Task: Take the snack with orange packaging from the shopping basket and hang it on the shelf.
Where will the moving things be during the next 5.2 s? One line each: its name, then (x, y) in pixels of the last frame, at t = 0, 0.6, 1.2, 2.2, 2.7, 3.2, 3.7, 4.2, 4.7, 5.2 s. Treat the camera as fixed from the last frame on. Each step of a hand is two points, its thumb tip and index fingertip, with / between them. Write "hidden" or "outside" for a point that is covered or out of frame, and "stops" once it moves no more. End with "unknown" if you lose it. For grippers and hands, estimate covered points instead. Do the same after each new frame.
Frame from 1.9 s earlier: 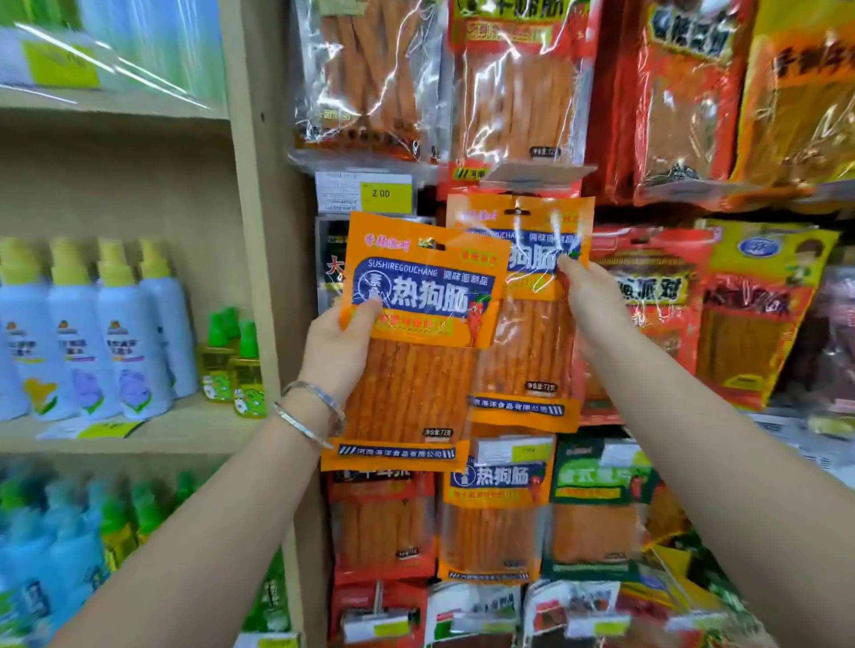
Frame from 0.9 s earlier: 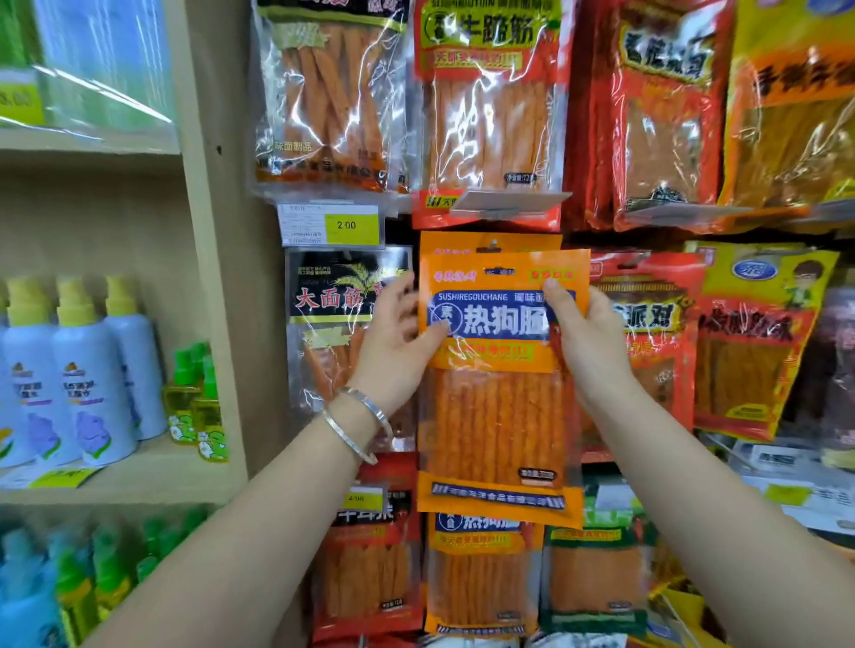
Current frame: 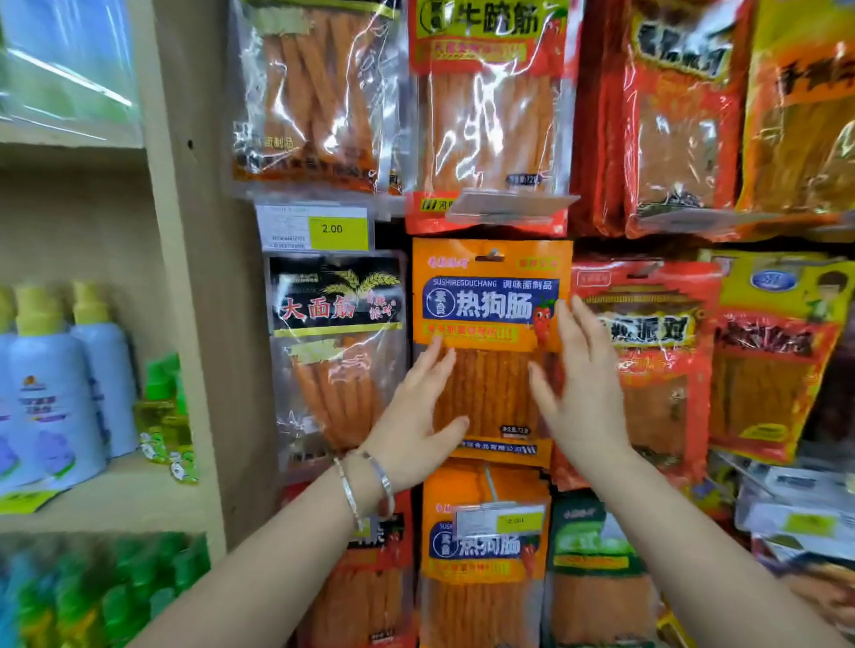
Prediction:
orange snack packet: (488, 350) (463, 321) stops
left hand: (471, 414)/(458, 341) (464, 386)/(441, 337) (463, 469)/(469, 426) outside outside outside outside outside outside outside
right hand: (532, 363)/(555, 303) (492, 360)/(479, 315) (512, 413)/(503, 389) outside outside outside outside outside outside outside

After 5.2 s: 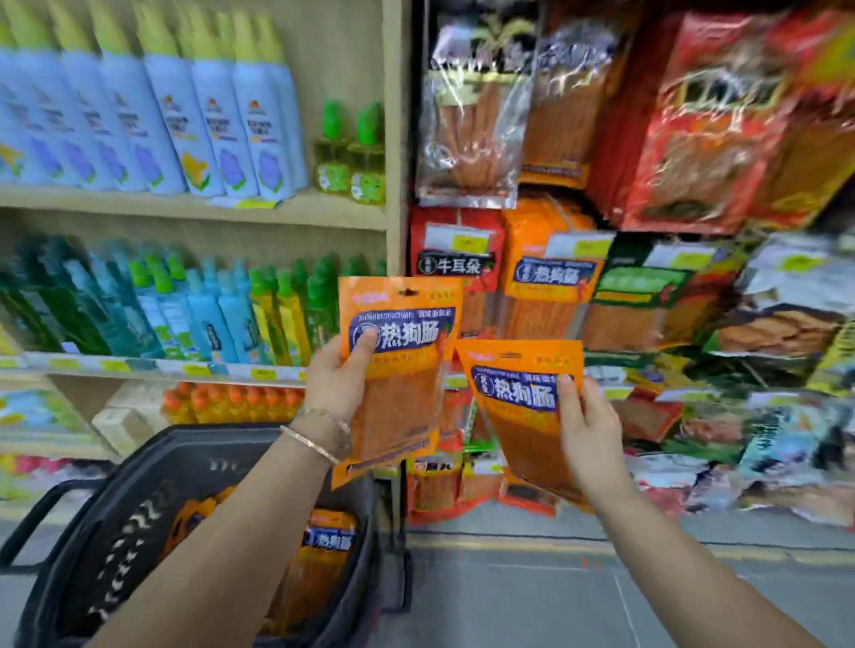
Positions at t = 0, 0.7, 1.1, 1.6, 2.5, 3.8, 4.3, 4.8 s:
orange snack packet: (393, 374) (520, 169) (534, 132) (559, 129) (628, 98) (577, 80) (577, 104) (577, 104)
orange snack packet: (528, 417) (648, 157) (628, 106) (645, 43) hidden hidden hidden hidden
left hand: (371, 328)/(381, 336) (490, 79)/(490, 118) (512, 42)/(503, 74) (546, 42)/(528, 70) (605, 11)/outside (566, 156)/(548, 122) unknown
right hand: (561, 380)/(552, 401) (731, 60)/(712, 75) (687, 15)/(676, 24) (673, 42)/(686, 37) outside/(676, 21) (601, 116)/(593, 82) unknown

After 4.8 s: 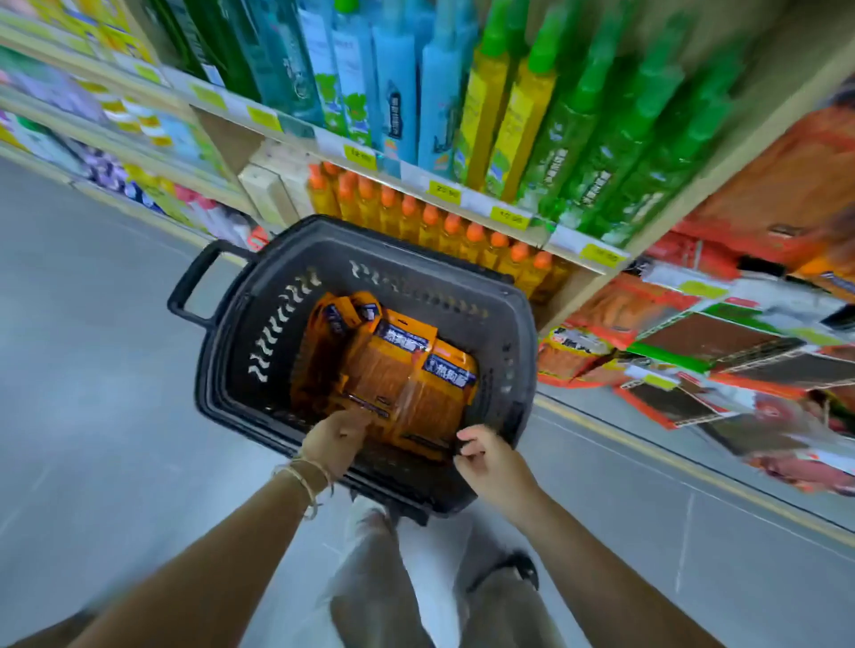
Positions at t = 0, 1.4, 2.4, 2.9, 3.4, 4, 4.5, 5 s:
orange snack packet: (382, 370) (385, 352) (310, 327) (364, 298) outside hidden hidden hidden
orange snack packet: hidden hidden (386, 342) (493, 348) outside hidden hidden hidden
left hand: (355, 433)/(367, 425) (353, 353)/(355, 359) (300, 350)/(295, 351) (352, 304)/(350, 317) outside unknown
right hand: (454, 456)/(455, 435) (408, 364)/(409, 363) (384, 357)/(394, 353) (512, 340)/(506, 350) outside unknown

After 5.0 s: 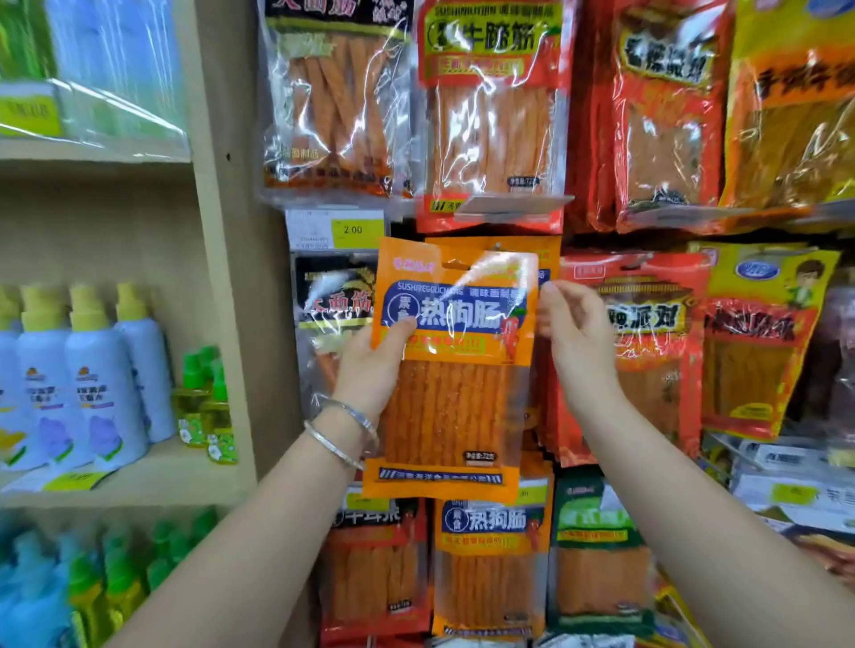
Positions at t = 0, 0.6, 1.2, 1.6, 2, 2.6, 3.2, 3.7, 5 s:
orange snack packet: (450, 370) (513, 338) (492, 341) (478, 324) (473, 314) (456, 378) hidden hidden hidden
left hand: (416, 312)/(418, 324) (460, 278)/(454, 203) (469, 399)/(463, 334) (469, 389)/(452, 328) (475, 378)/(453, 326) outside outside outside outside
right hand: (540, 288)/(543, 285) (554, 244)/(551, 276) (526, 353)/(532, 308) (514, 341)/(498, 299) (513, 340)/(494, 301) outside outside outside outside

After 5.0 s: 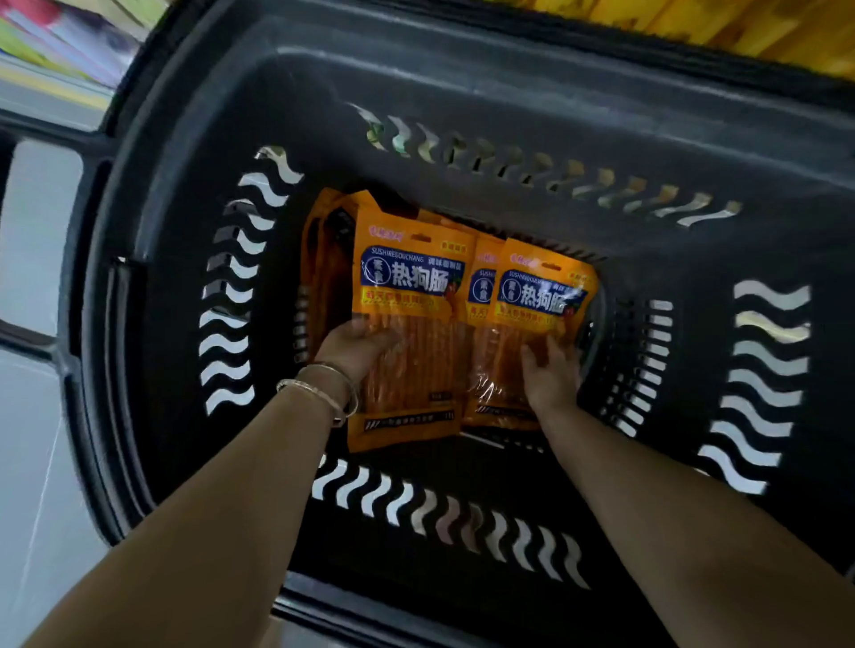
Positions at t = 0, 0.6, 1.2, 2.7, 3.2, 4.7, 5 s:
orange snack packet: (409, 327) (396, 326) (487, 325) hidden hidden hidden hidden
orange snack packet: (528, 334) (510, 339) (732, 341) hidden hidden hidden hidden
left hand: (401, 328)/(399, 328) (392, 328)/(391, 329) (497, 316)/(486, 307) unknown
right hand: (525, 345)/(548, 333) (510, 335)/(551, 323) (844, 349)/(779, 317) unknown

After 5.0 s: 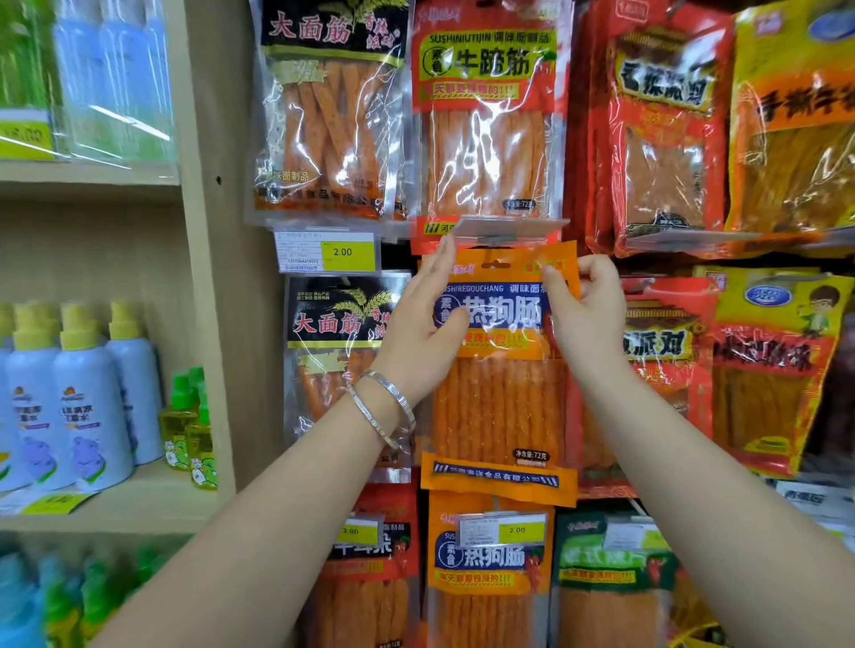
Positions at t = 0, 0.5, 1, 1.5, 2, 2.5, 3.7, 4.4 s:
orange snack packet: (502, 371) (487, 358) (472, 343) (472, 344) hidden hidden hidden hidden
left hand: (459, 305)/(449, 230) (464, 401)/(447, 333) (469, 418)/(445, 360) (469, 433)/(466, 402) outside outside outside outside
right hand: (548, 266)/(559, 276) (525, 345)/(545, 299) (499, 362)/(489, 321) (490, 391)/(488, 371) outside outside outside outside

